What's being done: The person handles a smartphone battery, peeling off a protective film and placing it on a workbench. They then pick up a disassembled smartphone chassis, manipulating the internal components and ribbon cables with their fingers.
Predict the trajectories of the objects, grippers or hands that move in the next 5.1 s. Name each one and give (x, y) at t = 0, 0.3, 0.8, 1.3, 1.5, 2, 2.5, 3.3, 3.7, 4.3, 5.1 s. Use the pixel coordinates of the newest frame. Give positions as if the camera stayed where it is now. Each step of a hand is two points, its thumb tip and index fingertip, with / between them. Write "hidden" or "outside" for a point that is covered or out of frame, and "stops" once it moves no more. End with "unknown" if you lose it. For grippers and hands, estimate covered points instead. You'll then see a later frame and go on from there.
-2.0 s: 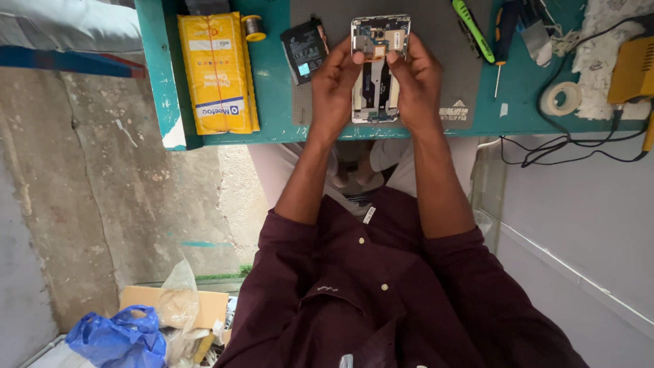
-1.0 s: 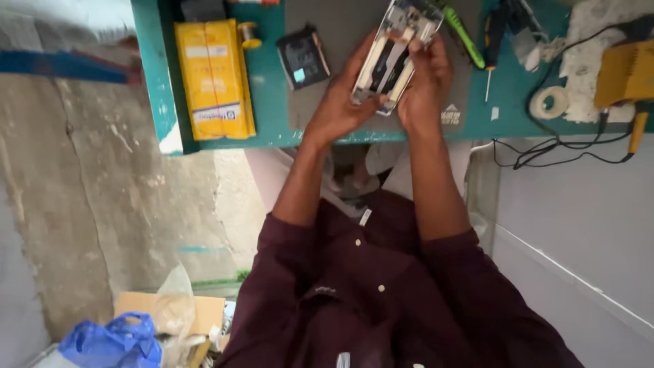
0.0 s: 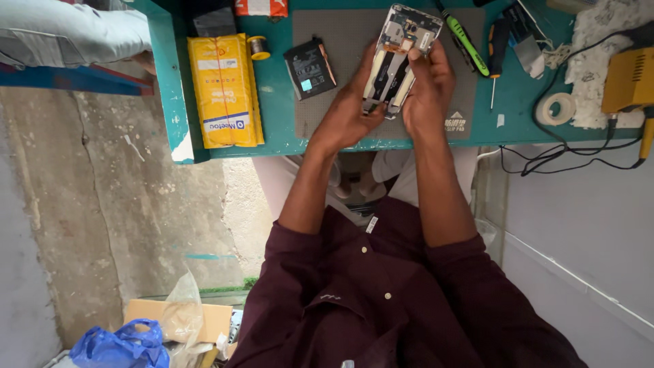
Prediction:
opened smartphone chassis: (399, 62) (393, 62) (389, 62) (386, 62) (383, 63) (366, 56) (366, 59) (368, 61) (362, 91) (363, 141) (369, 119)
left hand: (382, 112)/(373, 39) (387, 109)/(368, 40) (385, 107)/(368, 43) (387, 107)/(369, 45) (386, 106)/(368, 49) (375, 88)/(352, 46) (371, 80)/(350, 41) (372, 87)/(354, 49) (369, 119)/(345, 82) (366, 163)/(349, 129) (373, 147)/(355, 112)
right hand: (414, 52)/(416, 33) (409, 46)/(408, 28) (403, 48)/(400, 33) (399, 50)/(397, 28) (396, 52)/(399, 25) (384, 89)/(391, 53) (383, 89)/(387, 55) (383, 92)/(384, 64) (382, 121)/(384, 98) (381, 169)/(382, 144) (383, 160)/(384, 128)

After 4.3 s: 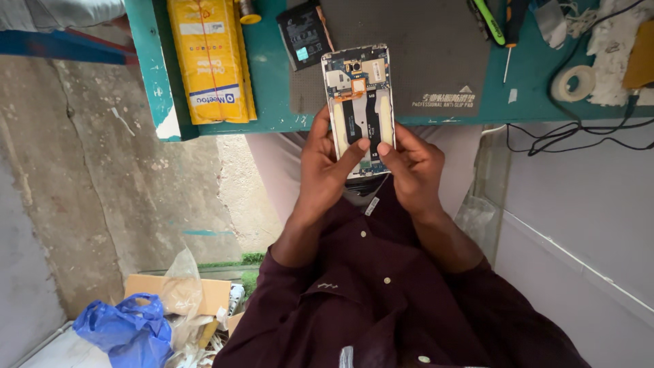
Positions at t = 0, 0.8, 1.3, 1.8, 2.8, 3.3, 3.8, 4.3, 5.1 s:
opened smartphone chassis: (361, 114) (369, 90) (370, 88) (370, 90) (380, 111) (381, 117) (381, 127) (384, 140) (388, 148)
left hand: (365, 140)/(346, 101) (372, 122)/(352, 81) (372, 120)/(353, 81) (371, 122)/(352, 81) (376, 141)/(361, 101) (377, 147)/(361, 103) (373, 158)/(363, 116) (374, 168)/(367, 132) (375, 174)/(368, 138)
right hand: (381, 146)/(383, 117) (383, 136)/(385, 100) (381, 135)/(387, 98) (379, 140)/(386, 100) (396, 90)/(408, 48) (397, 98)/(414, 55) (420, 110)/(419, 77) (431, 131)/(422, 107) (435, 136)/(427, 116)

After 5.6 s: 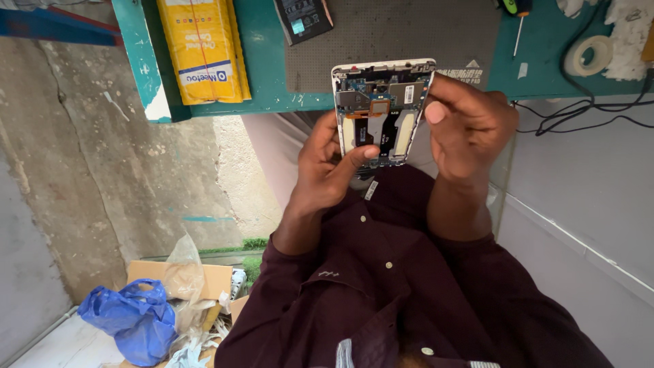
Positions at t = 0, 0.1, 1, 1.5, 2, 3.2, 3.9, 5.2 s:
opened smartphone chassis: (380, 119) (381, 119) (371, 90) (370, 80) (354, 78) (355, 83) (358, 77) (372, 60)
left hand: (372, 150)/(359, 108) (372, 150)/(359, 108) (362, 125)/(351, 81) (361, 114)/(347, 72) (347, 105)/(328, 66) (354, 112)/(321, 67) (354, 109)/(329, 64) (370, 97)/(353, 53)
right hand: (438, 108)/(431, 78) (434, 106)/(428, 80) (390, 119)/(388, 80) (394, 106)/(392, 73) (386, 141)/(406, 90) (387, 144)/(412, 102) (384, 137)/(408, 98) (393, 114)/(395, 79)

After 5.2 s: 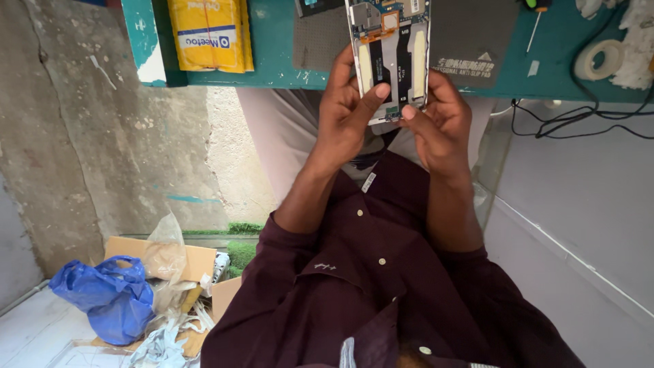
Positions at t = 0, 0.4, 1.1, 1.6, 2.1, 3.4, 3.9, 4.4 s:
opened smartphone chassis: (390, 49) (393, 51) (397, 64) (395, 61) (391, 59) (388, 52) (384, 51) (376, 47)
left hand: (386, 88)/(372, 40) (389, 90)/(375, 43) (385, 94)/(379, 39) (385, 93)/(379, 38) (382, 91)/(374, 35) (378, 86)/(367, 28) (359, 75)/(343, 15) (340, 59)/(360, 33)
right hand: (407, 107)/(411, 71) (406, 107)/(410, 78) (396, 118)/(388, 91) (395, 118)/(386, 93) (395, 113)/(382, 92) (387, 111)/(376, 86) (390, 111)/(377, 87) (384, 109)/(371, 83)

